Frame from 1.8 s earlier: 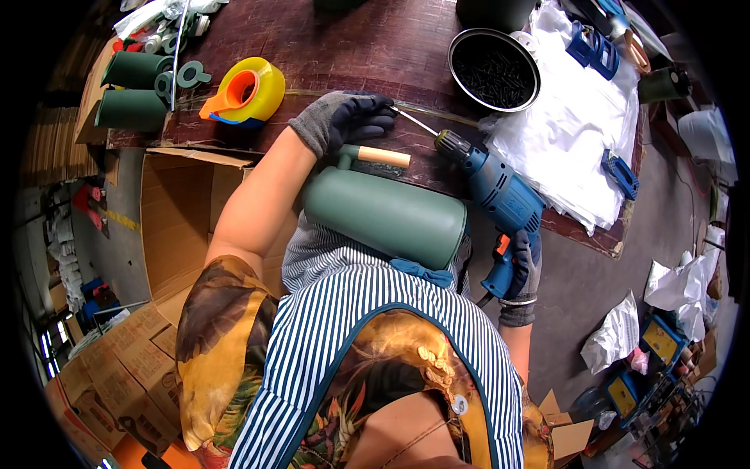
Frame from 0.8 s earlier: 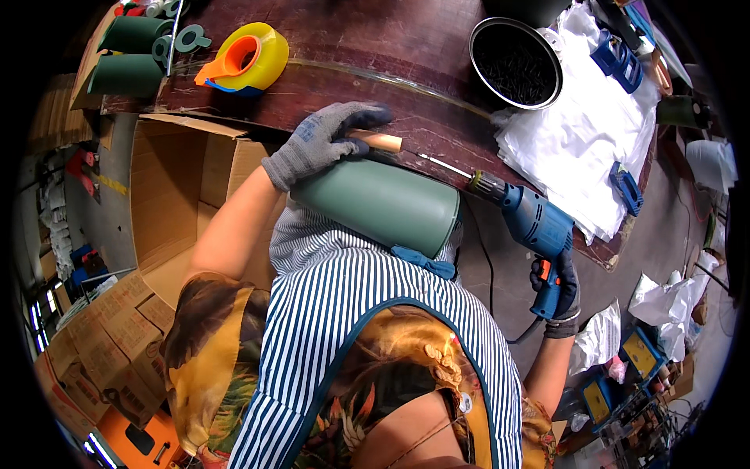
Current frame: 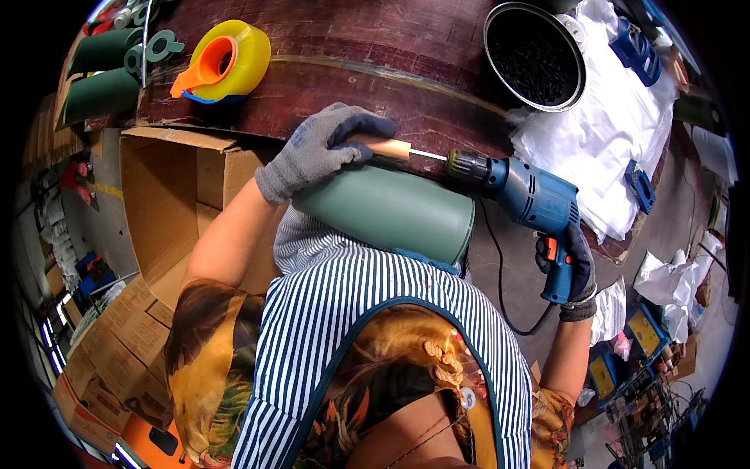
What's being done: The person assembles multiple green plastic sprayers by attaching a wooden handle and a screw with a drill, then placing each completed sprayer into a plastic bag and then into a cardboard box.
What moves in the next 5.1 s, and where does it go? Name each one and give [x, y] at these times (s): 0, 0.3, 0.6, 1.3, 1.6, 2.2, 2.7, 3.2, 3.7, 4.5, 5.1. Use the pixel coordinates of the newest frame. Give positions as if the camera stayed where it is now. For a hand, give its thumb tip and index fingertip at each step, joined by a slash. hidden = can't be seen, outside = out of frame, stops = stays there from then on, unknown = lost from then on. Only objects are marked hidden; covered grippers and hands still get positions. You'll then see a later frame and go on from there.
blue electric drill: [538, 198] [536, 205] [534, 205] [533, 203] [533, 198] [531, 200] [530, 199] [512, 158] stops
green plastic jug with wooden handle: [383, 211] [384, 213] [384, 211] [383, 210] [383, 209] [384, 208] [397, 230] [385, 186] [414, 182] [380, 186] [278, 287]
clear plastic bag: hidden hidden hidden hidden hidden hidden hidden [596, 153] [627, 115] [380, 174] [271, 312]
left hand: [366, 155]/[385, 127] [363, 159]/[387, 131] [363, 158]/[386, 131] [365, 156]/[384, 129] [369, 161]/[385, 131] [375, 166]/[387, 125] [380, 209]/[371, 186] [441, 220]/[453, 214] [605, 72]/[591, 47] [299, 251]/[313, 239] [260, 241]/[255, 188]
right hand: [576, 227]/[554, 218] [572, 236]/[538, 234] [568, 229]/[534, 229] [569, 230]/[537, 227] [565, 232]/[533, 220] [555, 233]/[532, 213] [538, 228]/[521, 204] [567, 150]/[582, 143] [660, 126]/[654, 114] [418, 271]/[417, 252] [407, 279]/[403, 253]

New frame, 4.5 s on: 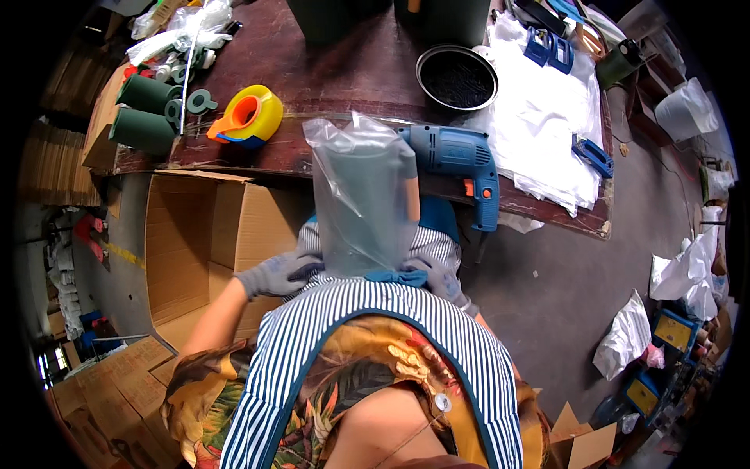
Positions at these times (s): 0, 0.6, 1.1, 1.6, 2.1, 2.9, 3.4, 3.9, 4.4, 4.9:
blue electric drill: [455, 152] [455, 152] [455, 152] [455, 152] [455, 152] [481, 176] [480, 180] [477, 183] [483, 189] [484, 189]
green plastic jug with wooden handle: [366, 205] [284, 246] [225, 240] [232, 211] stops
green plastic jug with wooden handle: [457, 21] [457, 21] [457, 21] [457, 21] outside [276, 80] [382, 222] stops
clear plastic bag: [363, 191] [278, 249] [224, 240] [232, 211] stops
left hand: [301, 271]/[314, 260] [268, 225]/[269, 183] [230, 223]/[230, 208] [285, 81]/[285, 57] [443, 28]/outside [248, 83]/[262, 53] [383, 128]/[387, 89] [435, 66]/[432, 56] [358, 119]/[360, 117] [357, 118]/[359, 114]
right hand: [409, 283]/[406, 264] [398, 284]/[392, 263] [432, 245]/[426, 221] [468, 207]/[512, 176] [463, 206]/[504, 175] [488, 231]/[535, 205] [481, 235]/[527, 207] [478, 236]/[524, 206] [481, 246]/[513, 219] [479, 246]/[512, 222]

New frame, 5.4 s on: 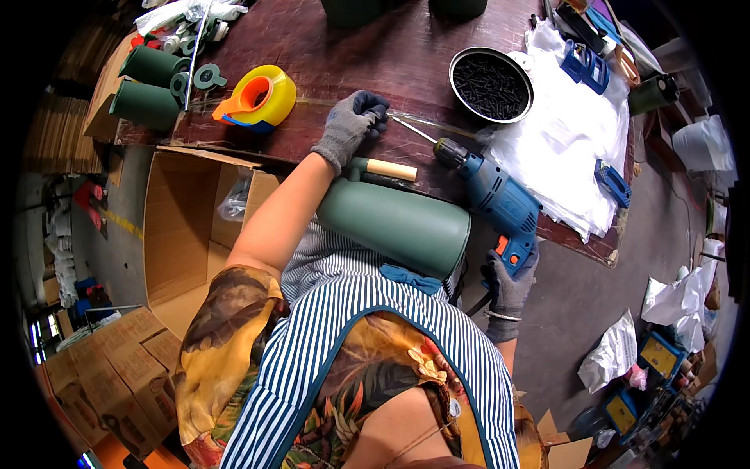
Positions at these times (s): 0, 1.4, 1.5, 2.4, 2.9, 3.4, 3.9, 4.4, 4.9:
blue electric drill: [504, 202] [525, 220] [525, 221] [493, 188] [489, 184] [519, 213] [482, 167] stops
green plastic jug with wooden handle: [395, 225] [370, 223] [372, 223] [371, 215] [371, 214] [370, 224] [394, 196] [362, 217] [362, 217]
clear plastic bag: hidden hidden hidden hidden hidden hidden hidden [547, 114] [465, 79]
small black screw: [388, 114] [410, 176] [410, 177] hidden hidden hidden hidden hidden hidden
left hand: [383, 109]/[387, 105] [359, 178]/[371, 146] [360, 177]/[372, 147] [361, 181]/[370, 150] [355, 179]/[368, 156] [351, 191]/[360, 163] [437, 250]/[447, 243] [512, 106]/[521, 94] [428, 60]/[442, 59]
right hand: [490, 257]/[525, 239] [564, 257]/[539, 258] [565, 257]/[540, 258] [544, 217]/[507, 234] [540, 216]/[504, 231] [552, 251]/[518, 253] [520, 173]/[543, 170] [569, 120]/[559, 111] [515, 167]/[512, 165]

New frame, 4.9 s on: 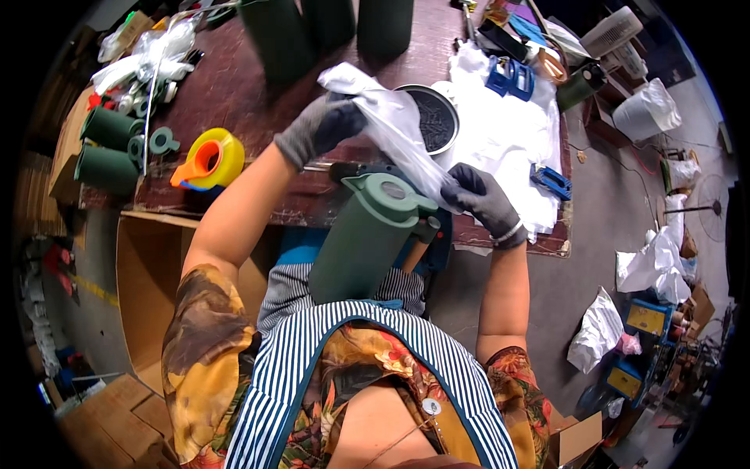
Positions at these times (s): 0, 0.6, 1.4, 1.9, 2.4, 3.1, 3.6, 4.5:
green plastic jug with wooden handle: [366, 240] [366, 240] [366, 240] [366, 240] [366, 240] [366, 240] [257, 317] [180, 248]
clear plastic bag: [390, 127] [317, 200] [294, 221] [300, 203] [293, 212] [322, 259] [256, 318] [180, 248]
left hand: [358, 109]/[371, 105] [302, 253]/[298, 241] [289, 299]/[292, 284] [303, 232]/[269, 196] [293, 256]/[282, 228] [271, 251]/[279, 223] [232, 291]/[245, 263] [176, 134]/[166, 112]
right hand: [449, 195]/[446, 193] [393, 231]/[396, 219] [376, 256]/[374, 241] [391, 201]/[394, 186] [363, 207]/[367, 202] [377, 332]/[366, 318] [371, 323]/[362, 310] [426, 252]/[458, 228]

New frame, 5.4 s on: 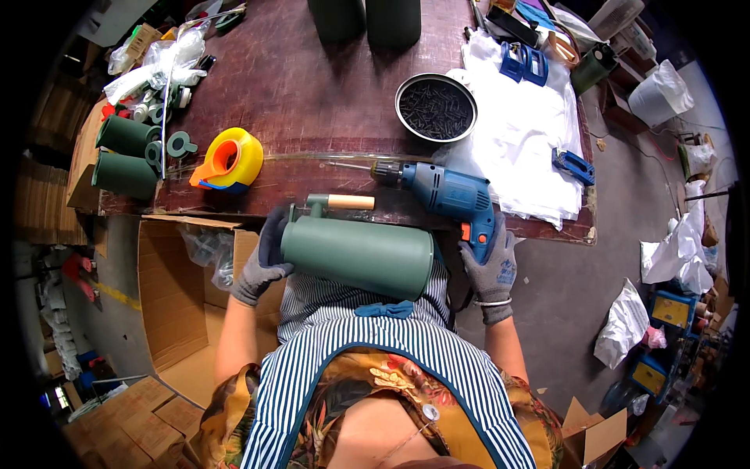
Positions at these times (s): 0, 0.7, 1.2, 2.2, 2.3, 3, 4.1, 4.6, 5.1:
blue electric drill: [452, 193] [451, 201] [451, 199] [457, 209] [456, 209] [480, 219] [461, 210] stops
green plastic jug with wooden handle: [357, 254] [359, 258] [359, 258] [359, 258] [359, 258] [355, 264] [359, 274] [361, 281] [361, 284]
small black screw: hidden hidden [400, 93] [334, 164] [333, 164] [365, 179] hidden hidden hidden
left hand: [292, 270]/[282, 210] [416, 90]/[416, 82] [400, 87]/[408, 81] [327, 158]/[333, 159] [326, 159]/[332, 158] [326, 221]/[331, 194] [325, 219]/[335, 199] stops
right hand: [462, 245]/[503, 212] [456, 252]/[500, 217] [457, 250]/[500, 215] [461, 264]/[499, 235] [461, 265]/[498, 236] [519, 248]/[500, 250] [514, 230]/[495, 243] [512, 228]/[486, 250] [511, 230]/[484, 248]

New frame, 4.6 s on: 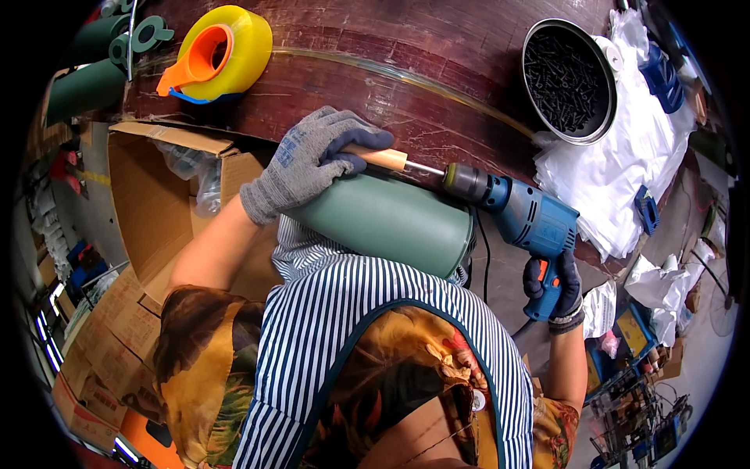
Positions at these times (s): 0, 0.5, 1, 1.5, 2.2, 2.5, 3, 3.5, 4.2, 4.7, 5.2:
blue electric drill: [537, 219] [536, 218] [539, 216] [525, 186] [512, 173] stops
green plastic jug with wooden handle: [381, 223] [379, 222] [378, 217] [352, 191] [376, 164] [376, 164] [376, 164] [376, 164] [216, 222] [188, 141] hidden
clear plastic bag: hidden hidden hidden hidden [619, 111] [541, 93] [302, 135] [331, 172] [202, 270] [181, 148] hidden
left hand: [360, 168]/[381, 139] [358, 167]/[379, 138] [360, 168]/[379, 133] [402, 239]/[430, 223] [615, 132]/[614, 108] [553, 17]/[553, 16] [284, 165]/[266, 151] [324, 256]/[324, 240] [142, 299]/[125, 262] [161, 141]/[160, 133] unknown
right hand: [570, 250]/[532, 249] [568, 251]/[531, 244] [564, 255]/[527, 234] [517, 209]/[538, 197] [642, 123]/[630, 107] [598, 148]/[581, 113] [444, 240]/[449, 218] [439, 229]/[437, 220] [425, 267]/[427, 240] [449, 240]/[458, 215] [494, 216]/[566, 201]

